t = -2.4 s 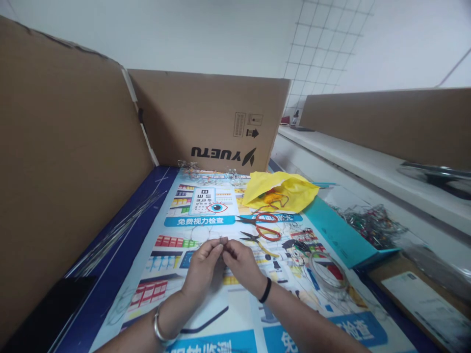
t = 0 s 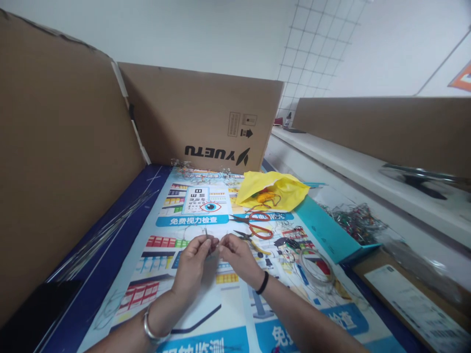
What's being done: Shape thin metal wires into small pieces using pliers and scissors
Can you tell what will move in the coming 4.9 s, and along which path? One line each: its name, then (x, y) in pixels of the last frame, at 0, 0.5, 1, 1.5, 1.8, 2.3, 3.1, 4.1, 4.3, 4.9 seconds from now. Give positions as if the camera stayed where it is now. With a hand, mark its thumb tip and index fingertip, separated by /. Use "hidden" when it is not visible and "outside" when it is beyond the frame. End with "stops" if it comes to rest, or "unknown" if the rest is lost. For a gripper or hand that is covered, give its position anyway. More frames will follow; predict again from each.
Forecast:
thin metal wire with a folded end: (210, 240) (216, 244) (210, 242) (209, 241) (207, 239) (211, 244) (217, 243) (207, 238) (209, 239) (224, 250)
left hand: (211, 240)/(213, 240) (217, 244)/(218, 243) (211, 240)/(213, 237) (208, 237)/(209, 235) (209, 238)/(210, 235) (212, 241)/(215, 240) (217, 246)/(219, 252) (211, 237)/(211, 235) (213, 238)/(212, 236) (227, 254)/(227, 262)
right hand: (222, 246)/(222, 249) (244, 234)/(242, 237) (244, 263)/(245, 271) (241, 261)/(245, 267) (227, 271)/(228, 275) (238, 257)/(235, 258) (227, 247)/(225, 248) (243, 261)/(241, 263) (245, 263)/(242, 265) (224, 245)/(227, 249)

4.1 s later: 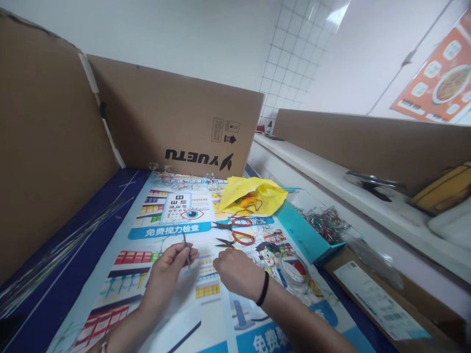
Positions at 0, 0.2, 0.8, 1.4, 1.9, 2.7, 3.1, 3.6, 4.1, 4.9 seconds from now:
thin metal wire with a folded end: (187, 249) (189, 249) (205, 261) (202, 254) (201, 253) (203, 263) (203, 262) (205, 262) (204, 262) (200, 252)
left hand: (191, 248)/(191, 245) (192, 249)/(192, 246) (207, 265)/(207, 273) (201, 258)/(201, 267) (200, 258)/(200, 266) (201, 261)/(202, 266) stops
right hand: (225, 270)/(222, 272) (226, 272)/(224, 274) (205, 256)/(208, 259) (205, 255)/(204, 260) (204, 255)/(204, 258) (239, 256)/(239, 260) (245, 263)/(251, 263) (246, 270)/(251, 269) (210, 256)/(213, 257) (200, 252)/(203, 255)

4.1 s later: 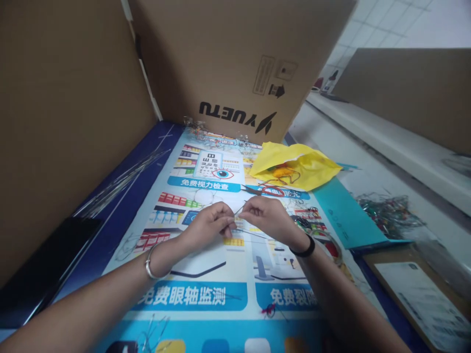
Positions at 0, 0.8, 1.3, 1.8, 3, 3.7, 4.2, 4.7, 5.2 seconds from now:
thin metal wire with a folded end: (235, 218) (232, 209) (232, 209) (231, 212) (231, 212) (231, 213) (240, 225) (237, 221) (240, 232)
left hand: (235, 217)/(234, 220) (235, 215)/(233, 221) (234, 214)/(233, 221) (234, 214)/(232, 223) (234, 214)/(231, 222) (234, 214)/(231, 223) (238, 225)/(241, 234) (235, 224)/(240, 232) (192, 190)/(200, 193)
right hand: (242, 214)/(244, 216) (232, 209)/(234, 212) (232, 207)/(236, 212) (233, 207)/(235, 213) (233, 207)/(236, 213) (233, 207)/(236, 213) (237, 220)/(238, 222) (232, 224)/(222, 204) (225, 233)/(220, 230)

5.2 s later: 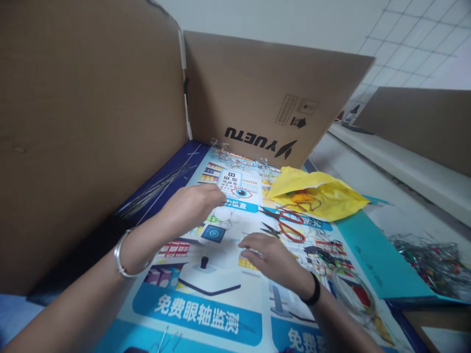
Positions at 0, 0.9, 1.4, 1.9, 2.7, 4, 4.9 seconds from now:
thin metal wire with a folded end: (258, 254) (271, 261) stops
left hand: (221, 205)/(227, 209) (193, 201)/(193, 207) (193, 212)/(194, 215) (193, 206)/(191, 211) (195, 205)/(192, 207) (197, 202)/(192, 206) (163, 191)/(159, 186)
right hand: (244, 252)/(238, 249) (221, 290)/(219, 277) (216, 288)/(218, 271) (223, 286)/(218, 275) stops

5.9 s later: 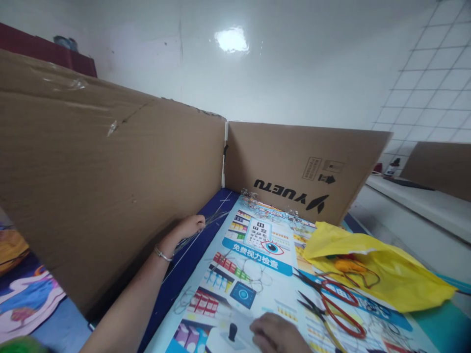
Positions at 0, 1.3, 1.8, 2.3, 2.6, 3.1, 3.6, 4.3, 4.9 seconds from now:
long straight thin metal wire: (205, 223) (235, 229) (309, 224) (307, 251) (295, 255) (244, 230) (223, 227) (220, 228) (266, 244)
left hand: (204, 224)/(204, 229) (215, 227)/(213, 230) (194, 221)/(194, 226) (208, 221)/(208, 219) (248, 244)/(253, 243) (241, 241)/(243, 247) (220, 216)/(224, 219) (220, 215)/(225, 217) (265, 260)/(268, 266)
right hand: (253, 333)/(250, 333) (255, 223)/(252, 227) (328, 215)/(324, 221) (306, 246)/(307, 258) (296, 252)/(295, 264) (245, 221)/(245, 230) (225, 254)/(227, 260) (220, 254)/(220, 256) (276, 289)/(272, 289)

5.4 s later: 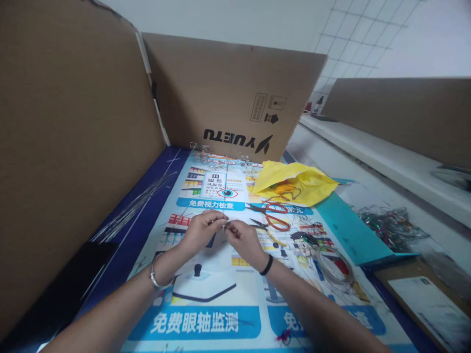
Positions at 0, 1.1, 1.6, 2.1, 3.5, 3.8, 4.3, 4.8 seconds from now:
red-handled scissors: (266, 209) (266, 209) (263, 221) (258, 247) (253, 255) (253, 255) (253, 255) (280, 255)
long straight thin metal wire: (225, 208) (227, 201) (236, 194) (240, 230) (237, 249) (237, 250) (238, 249) (233, 227)
left hand: (225, 221)/(228, 223) (225, 220)/(228, 225) (228, 221)/(231, 226) (239, 234)/(242, 241) (237, 253)/(241, 256) (236, 253)/(240, 255) (236, 253)/(241, 254) (233, 224)/(233, 232)
right hand: (229, 231)/(226, 232) (278, 216)/(265, 205) (260, 224)/(257, 211) (250, 252)/(251, 252) (251, 271)/(248, 265) (251, 266)/(248, 264) (251, 269)/(246, 266) (271, 262)/(276, 265)

